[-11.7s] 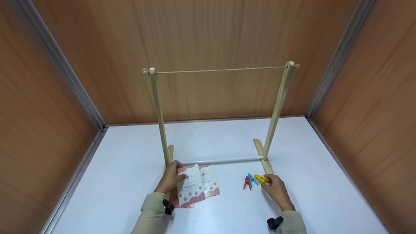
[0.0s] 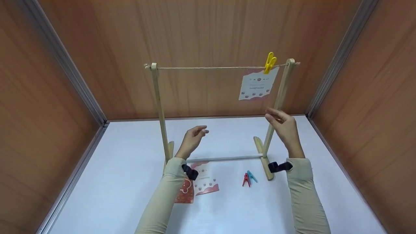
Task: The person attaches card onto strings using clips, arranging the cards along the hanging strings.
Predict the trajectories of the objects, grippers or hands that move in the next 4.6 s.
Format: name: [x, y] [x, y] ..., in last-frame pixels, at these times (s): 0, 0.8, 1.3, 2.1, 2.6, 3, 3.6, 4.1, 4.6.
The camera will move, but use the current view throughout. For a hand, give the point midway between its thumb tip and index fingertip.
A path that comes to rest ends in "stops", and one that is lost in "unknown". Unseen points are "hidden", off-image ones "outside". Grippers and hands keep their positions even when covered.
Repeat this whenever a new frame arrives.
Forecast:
left hand: [203, 129] [197, 157] [195, 164] [192, 166] [193, 169] [194, 170] stops
right hand: [264, 112] [254, 149] [253, 163] [249, 178] [248, 179] stops

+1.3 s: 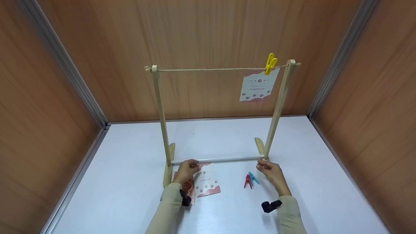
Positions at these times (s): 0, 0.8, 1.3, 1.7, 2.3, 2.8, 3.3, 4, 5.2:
left hand: [196, 166] [193, 168] [195, 170] [195, 172] [195, 172] [196, 173] [196, 175] [196, 173] [200, 165]
right hand: [255, 164] [250, 179] [250, 180] [249, 182] [249, 182] [249, 182] [249, 183] [250, 183] [252, 174]

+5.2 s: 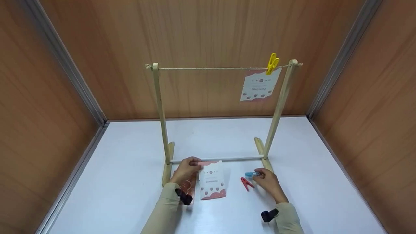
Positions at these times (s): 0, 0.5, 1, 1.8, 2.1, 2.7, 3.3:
white and pink card: [212, 180] [213, 176] [216, 162] [219, 140] [221, 132] [225, 118] [226, 107]
light blue clothespin: [252, 174] [253, 170] [254, 161] [252, 142] [251, 130] [248, 110] [249, 92]
left hand: [199, 165] [201, 161] [204, 150] [206, 128] [207, 119] [210, 106] [210, 95]
right hand: [251, 174] [251, 167] [251, 158] [250, 137] [249, 126] [249, 105] [250, 86]

